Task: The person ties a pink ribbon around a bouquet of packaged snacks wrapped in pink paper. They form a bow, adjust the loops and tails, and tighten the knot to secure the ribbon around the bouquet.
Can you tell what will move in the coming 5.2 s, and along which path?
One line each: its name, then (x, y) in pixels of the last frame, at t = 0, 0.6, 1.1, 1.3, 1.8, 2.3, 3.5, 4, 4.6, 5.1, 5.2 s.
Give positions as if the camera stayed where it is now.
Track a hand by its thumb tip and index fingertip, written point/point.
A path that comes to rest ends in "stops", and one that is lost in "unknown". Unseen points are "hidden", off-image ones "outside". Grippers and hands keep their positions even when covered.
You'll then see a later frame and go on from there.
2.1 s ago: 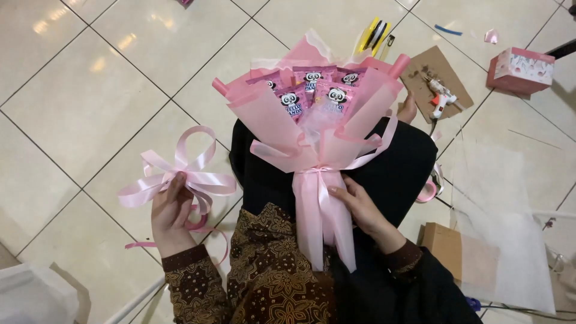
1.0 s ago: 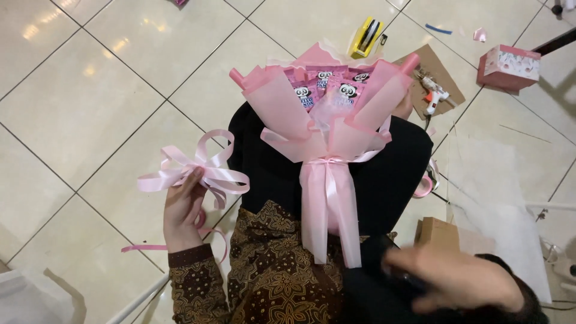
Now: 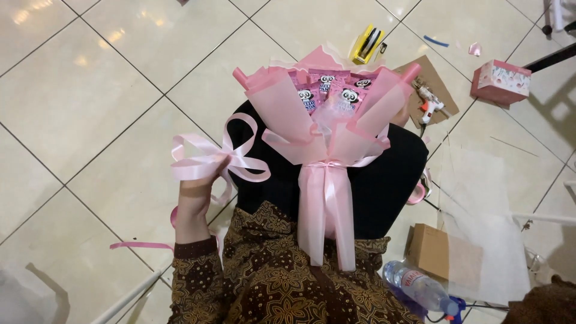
light pink ribbon bow: (225, 156) (265, 179) (255, 170) (240, 170) (221, 173) (251, 170) (189, 174) (219, 165) (331, 160) (330, 169) (327, 172)
left hand: (227, 159)/(223, 162) (273, 176)/(256, 203) (257, 167)/(249, 194) (248, 179)/(246, 165) (204, 176)/(210, 176) (247, 174)/(234, 171) (198, 178)/(188, 158) (227, 171)/(216, 162) (339, 160)/(336, 168) (331, 166)/(326, 169) (330, 168)/(327, 169)
right hand: (518, 219)/(501, 204) (323, 203)/(333, 200) (338, 201)/(322, 193) (334, 214)/(313, 200) (321, 212)/(310, 201) (308, 207)/(305, 190) (319, 268)/(286, 249) (339, 319)/(306, 294) (380, 165)/(342, 170) (338, 171)/(337, 171) (339, 173)/(340, 176)

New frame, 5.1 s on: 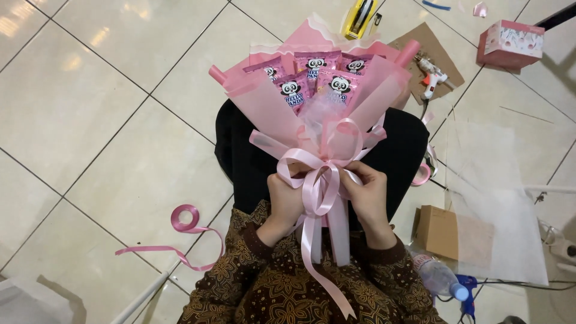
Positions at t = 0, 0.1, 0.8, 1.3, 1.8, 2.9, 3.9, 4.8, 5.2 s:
light pink ribbon bow: (326, 167) (323, 171) (323, 169) (322, 171) (317, 175) (315, 182) (316, 174) (316, 171) (329, 167)
left hand: (326, 166)/(321, 169) (325, 169)/(322, 169) (319, 166)/(310, 166) (319, 167)/(307, 165) (318, 169)/(310, 166) (318, 176)/(318, 172) (317, 167)/(314, 163) (316, 166)/(313, 161) (327, 167)/(323, 166)
right hand: (335, 168)/(334, 168) (336, 170)/(338, 173) (335, 170)/(337, 166) (355, 165)/(359, 158) (370, 157)/(370, 159) (347, 153)/(339, 137) (376, 227)/(380, 206) (369, 267)/(370, 257) (344, 241)/(347, 232)

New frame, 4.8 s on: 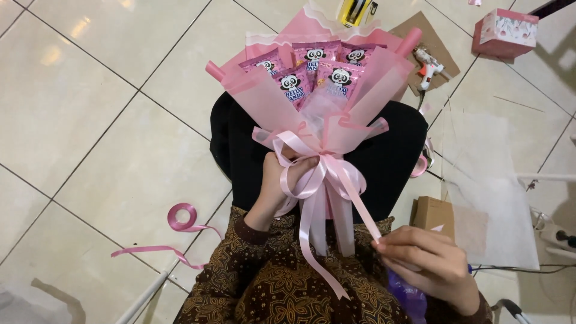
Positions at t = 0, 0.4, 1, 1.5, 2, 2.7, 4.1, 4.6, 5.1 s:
pink-wrapped snack bouquet: (319, 120) (325, 117) (332, 109) (336, 90) (335, 88) (333, 92) (330, 105) stops
light pink ribbon bow: (319, 166) (332, 162) (330, 159) (336, 150) (336, 151) (336, 151) (332, 153) stops
left hand: (318, 160)/(315, 155) (330, 162)/(326, 160) (330, 152)/(324, 157) (336, 149)/(324, 144) (337, 150)/(327, 151) (337, 143)/(326, 147) (326, 172)/(335, 157) (333, 183)/(317, 172) (315, 171)/(294, 162)
right hand: (377, 261)/(378, 251) (351, 236)/(354, 227) (345, 181)/(349, 174) (337, 159)/(339, 155) (335, 156)/(341, 151) (338, 158)/(340, 155) (333, 157)/(337, 158) (333, 155)/(338, 160) (333, 152)/(339, 163)

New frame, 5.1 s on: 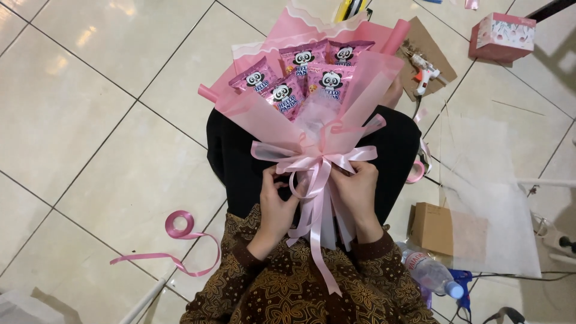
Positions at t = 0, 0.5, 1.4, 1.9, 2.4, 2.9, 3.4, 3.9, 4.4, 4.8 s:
pink-wrapped snack bouquet: (315, 125) (315, 125) (308, 76) (308, 76) (308, 76) (292, 42) (314, 72) (308, 131) (317, 141) (312, 152)
light pink ribbon bow: (322, 165) (323, 165) (300, 167) (285, 150) (233, 102) (225, 89) (229, 87) (335, 118) (341, 166) (332, 182)
left hand: (308, 181)/(287, 172) (322, 173)/(316, 161) (304, 172)/(299, 173) (296, 144)/(293, 158) (233, 103)/(229, 112) (222, 91)/(216, 103) (212, 92)/(224, 93) (283, 131)/(293, 107) (329, 169)/(335, 157) (318, 198)/(328, 177)
right hand: (326, 162)/(332, 173) (327, 164)/(336, 175) (374, 162)/(375, 150) (379, 179)/(349, 158) (404, 64)/(398, 73) (320, 71)/(320, 73) (332, 91)/(338, 91) (334, 183)/(366, 145) (331, 201)/(357, 165) (344, 227)/(343, 197)

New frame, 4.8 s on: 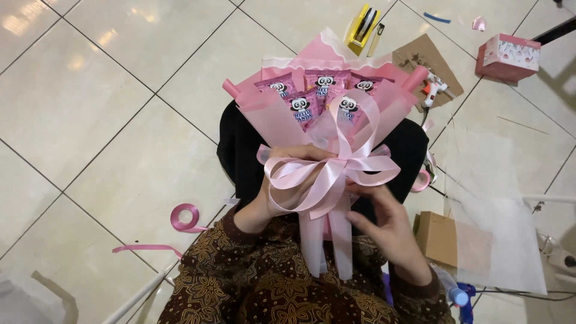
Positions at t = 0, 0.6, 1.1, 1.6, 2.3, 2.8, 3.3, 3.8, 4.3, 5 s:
light pink ribbon bow: (340, 164) (335, 164) (336, 174) (333, 201) (326, 211) (321, 217) (327, 214) stops
left hand: (326, 177)/(337, 161) (326, 172)/(324, 167) (344, 182)/(335, 182) (354, 208)/(335, 212) (352, 220)/(345, 215) (338, 218)/(335, 211) (336, 218)/(330, 212) (332, 220)/(325, 218) (339, 212)/(326, 221) (340, 217)/(334, 221)
right hand: (348, 215)/(349, 187) (363, 188)/(362, 187) (360, 200)/(368, 173) (352, 200)/(391, 147) (335, 186)/(329, 183) (309, 208)/(305, 198) (330, 177)/(318, 166) (323, 206)/(315, 190) (318, 183)/(310, 167) (333, 178)/(331, 181)

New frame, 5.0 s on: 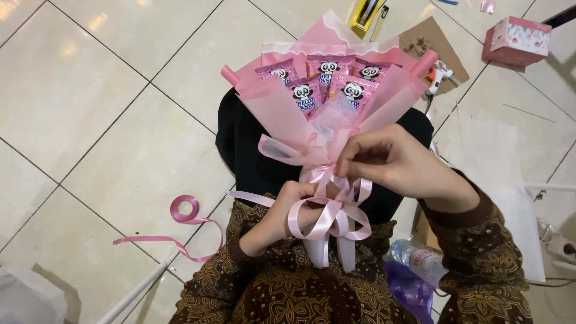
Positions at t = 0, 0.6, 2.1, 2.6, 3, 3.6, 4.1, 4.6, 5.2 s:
light pink ribbon bow: (331, 203) (328, 188) (336, 155) (336, 157) (336, 158) (334, 159) (328, 150) (337, 160) (338, 157)
left hand: (343, 209)/(336, 213) (343, 188)/(339, 183) (326, 168)/(322, 152) (326, 168)/(323, 155) (325, 168)/(324, 156) (328, 159)/(321, 147) (327, 147)/(315, 136) (330, 157)/(333, 155) (351, 163)/(339, 158)
right hand: (337, 170)/(334, 173) (335, 154)/(327, 129) (351, 158)/(345, 154) (355, 154)/(355, 149) (355, 155)/(360, 153) (336, 171)/(346, 166) (368, 171)/(362, 160) (376, 154)/(378, 144) (340, 171)/(346, 161)

